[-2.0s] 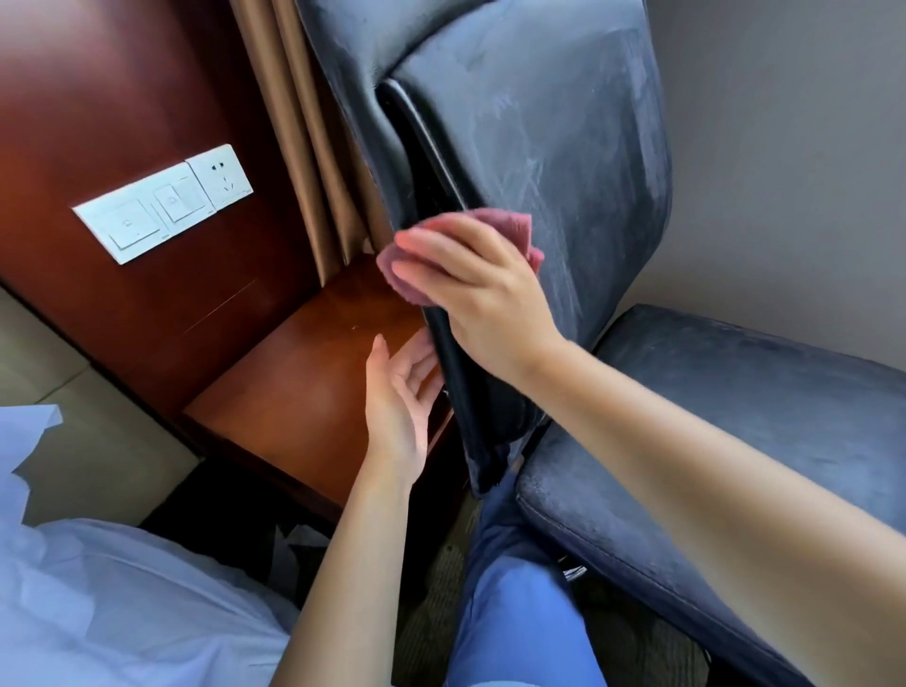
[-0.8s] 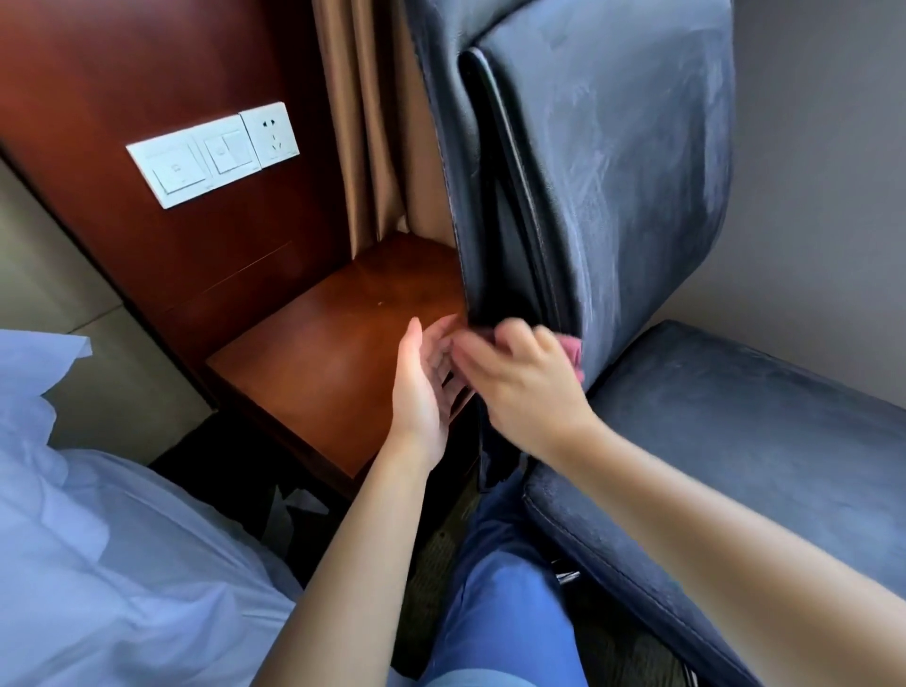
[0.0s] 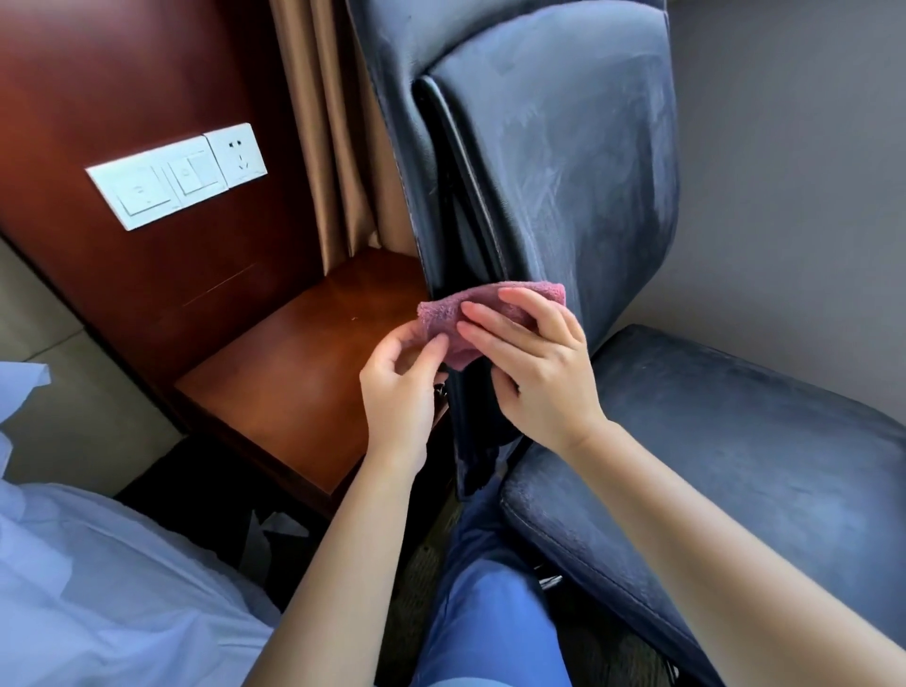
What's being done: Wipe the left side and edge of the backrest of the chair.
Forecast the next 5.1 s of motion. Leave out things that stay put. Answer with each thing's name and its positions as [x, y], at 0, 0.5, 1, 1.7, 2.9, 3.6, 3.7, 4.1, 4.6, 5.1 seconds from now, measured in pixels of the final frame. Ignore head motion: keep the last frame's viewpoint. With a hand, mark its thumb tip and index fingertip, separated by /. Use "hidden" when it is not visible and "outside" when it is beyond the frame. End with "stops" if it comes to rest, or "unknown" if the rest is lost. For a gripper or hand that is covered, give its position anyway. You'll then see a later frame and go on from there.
pink cleaning cloth: [481, 314] [475, 280] [463, 227] [488, 299] [484, 453] [466, 465] [461, 451] [457, 443] [452, 489] [455, 464]
black leather office chair: [597, 354] [597, 354] [597, 354] [597, 354] [604, 379] [590, 373] stops
left hand: [440, 333]/[439, 321] [426, 295]/[434, 277] [413, 263]/[429, 250] [430, 322]/[466, 311] [431, 368]/[456, 358] [427, 379]/[459, 382] [428, 381]/[463, 385] [427, 386]/[469, 393] [419, 387]/[465, 394] [432, 383]/[469, 391]
right hand: [499, 331]/[464, 314] [461, 295]/[472, 266] [441, 228]/[490, 181] [487, 292]/[518, 252] [494, 454]/[511, 423] [476, 466]/[472, 442] [477, 446]/[472, 433] [452, 440]/[459, 438] [448, 492]/[455, 501] [455, 452]/[461, 467]

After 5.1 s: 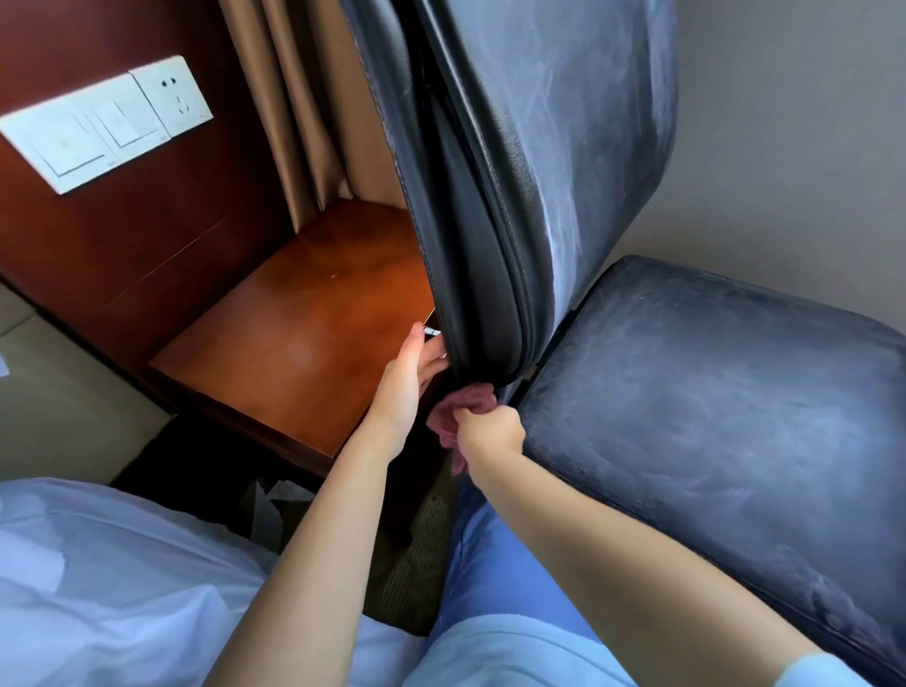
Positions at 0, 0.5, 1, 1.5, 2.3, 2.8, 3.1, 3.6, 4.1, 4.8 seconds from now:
pink cleaning cloth: [459, 412] [509, 388] [537, 364] [502, 370] [483, 377] [493, 380] [499, 374] [477, 344] [523, 387] [469, 392]
black leather office chair: [592, 309] [610, 296] [612, 300] [607, 299] [602, 306] [606, 308] [610, 305] [608, 299] [595, 309] [592, 314]
left hand: [427, 329]/[468, 335] [446, 319]/[432, 302] [454, 265]/[446, 259] [440, 288]/[456, 267] [451, 301]/[459, 282] [453, 297]/[455, 287] [454, 293]/[461, 286] [454, 291]/[460, 292] [452, 306]/[457, 309] [450, 320]/[464, 333]
right hand: [458, 400]/[465, 415] [510, 396]/[512, 406] [539, 368]/[540, 377] [504, 373]/[510, 361] [496, 354]/[499, 359] [506, 359]/[510, 361] [511, 353]/[511, 357] [499, 322]/[498, 330] [539, 367]/[538, 368] [487, 390]/[480, 388]

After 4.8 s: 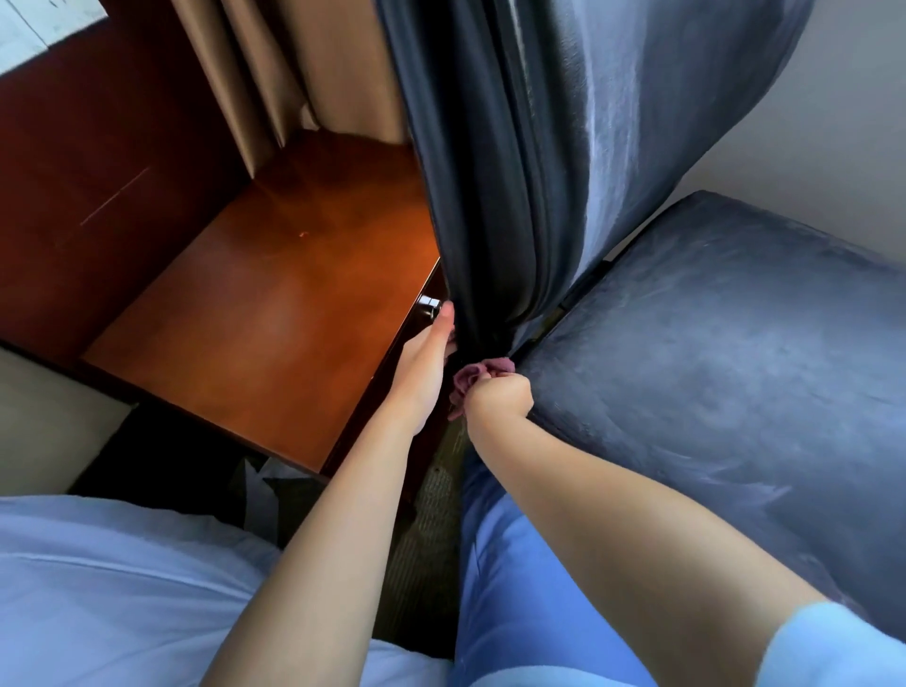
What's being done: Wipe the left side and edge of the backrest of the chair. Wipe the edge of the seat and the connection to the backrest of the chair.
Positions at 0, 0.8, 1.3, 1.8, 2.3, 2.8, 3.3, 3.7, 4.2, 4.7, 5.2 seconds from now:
pink cleaning cloth: [477, 378] [472, 375] [469, 378] [461, 390] [478, 380] [563, 405] [635, 399] [597, 359] [520, 317] [513, 318] [512, 317]
black leather office chair: [620, 272] [622, 276] [622, 273] [621, 276] [637, 259] [637, 259] [640, 268] [645, 262] [666, 258] stops
left hand: [455, 300]/[471, 311] [448, 303]/[471, 307] [444, 299]/[472, 304] [438, 307]/[466, 307] [431, 330]/[440, 324] [523, 434]/[538, 402] [553, 424]/[552, 421] [549, 382]/[531, 375] [506, 346]/[524, 338] [488, 341]/[504, 345] [502, 357]/[527, 354]
right hand: [500, 377]/[491, 372] [480, 370]/[475, 370] [470, 376]/[466, 367] [468, 382]/[461, 376] [495, 372]/[484, 355] [580, 415]/[566, 364] [654, 416]/[631, 373] [631, 373]/[595, 342] [532, 326]/[516, 314] [522, 323]/[517, 335] [527, 317]/[517, 328]

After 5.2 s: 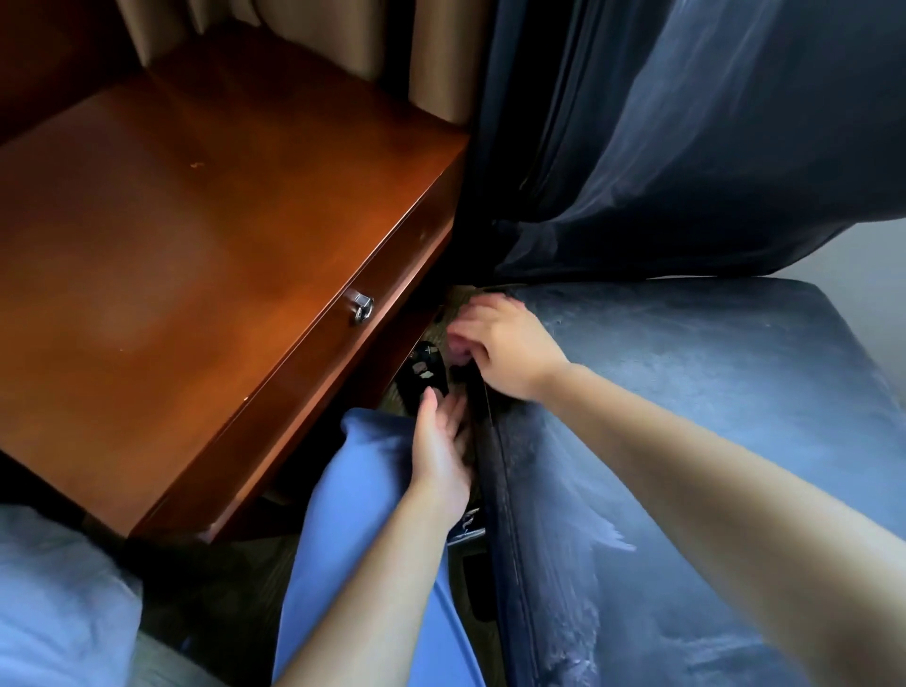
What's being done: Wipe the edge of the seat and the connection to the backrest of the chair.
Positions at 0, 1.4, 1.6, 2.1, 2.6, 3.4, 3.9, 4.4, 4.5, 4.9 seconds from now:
pink cleaning cloth: [459, 340] [499, 407] [499, 450] [497, 496] [506, 493] [519, 542] [534, 633] [539, 619] [532, 597] [527, 549]
left hand: [437, 387]/[469, 385] [459, 401]/[499, 411] [461, 398]/[491, 410] [454, 430]/[514, 477] [509, 429]/[514, 466] [528, 445]/[493, 459] [523, 485]/[483, 457] [538, 502]/[492, 465] [528, 498]/[487, 464] [533, 466]/[488, 418]
right hand: [478, 345]/[462, 353] [517, 430]/[491, 441] [530, 464]/[497, 467] [513, 509]/[487, 509] [519, 517]/[495, 515] [538, 562]/[504, 564] [550, 655]/[520, 654] [575, 636]/[523, 623] [570, 607]/[520, 597] [550, 569]/[513, 550]

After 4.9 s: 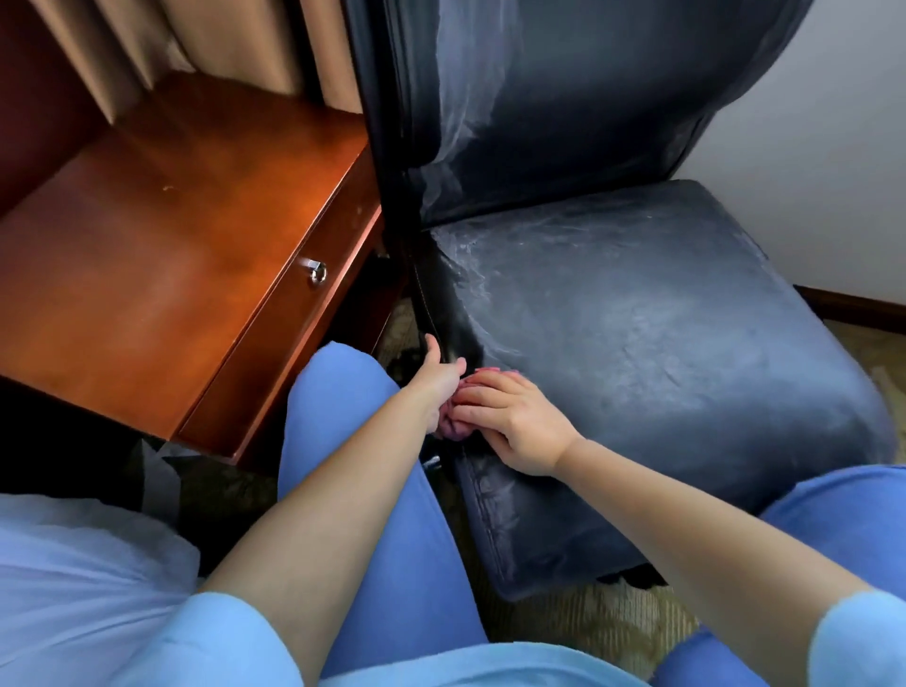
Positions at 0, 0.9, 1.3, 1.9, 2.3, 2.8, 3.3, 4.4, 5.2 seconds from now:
pink cleaning cloth: [462, 408] [438, 342] [432, 390] [458, 463] [456, 464] [458, 456] [474, 463] [502, 497] [511, 503]
black leather office chair: [563, 220] [588, 193] [581, 214] [573, 218] [573, 218] [567, 227] [567, 229] [568, 238] [571, 252]
left hand: [462, 355]/[427, 332] [433, 298]/[455, 333] [435, 344]/[459, 371] [429, 341]/[442, 354] [441, 353]/[449, 368] [452, 370]/[458, 384] [468, 391]/[465, 399] [467, 403]/[462, 404] [466, 419]/[467, 420]
right hand: [480, 419]/[451, 410] [450, 354]/[433, 345] [437, 403]/[428, 404] [476, 476]/[465, 487] [470, 478]/[463, 491] [471, 471]/[457, 479] [486, 476]/[469, 481] [518, 538]/[496, 536] [535, 545]/[503, 536]

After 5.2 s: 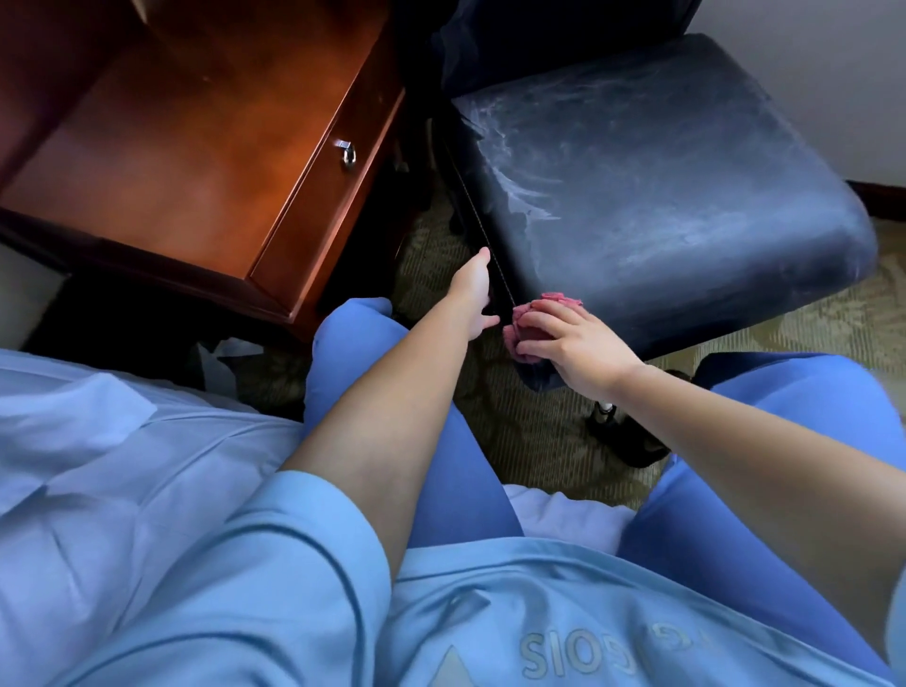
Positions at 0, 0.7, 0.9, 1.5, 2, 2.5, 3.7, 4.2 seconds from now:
pink cleaning cloth: [529, 327] [528, 319] [534, 352] [513, 310] [479, 256] [462, 205] [496, 75] [461, 86]
black leather office chair: [580, 92] [591, 88] [595, 85] [594, 75] [585, 64] [579, 49] [566, 44] [571, 35]
left hand: [489, 254]/[490, 267] [494, 249]/[488, 268] [500, 247]/[490, 268] [474, 221]/[475, 245] [447, 179]/[450, 203] [426, 153]/[442, 170] [440, 128]/[436, 113] [445, 123]/[436, 101]
right hand: [550, 360]/[522, 353] [538, 347]/[521, 346] [540, 384]/[532, 390] [516, 331]/[500, 336] [495, 273]/[469, 276] [484, 210]/[458, 215] [506, 78]/[488, 72] [469, 90]/[450, 85]

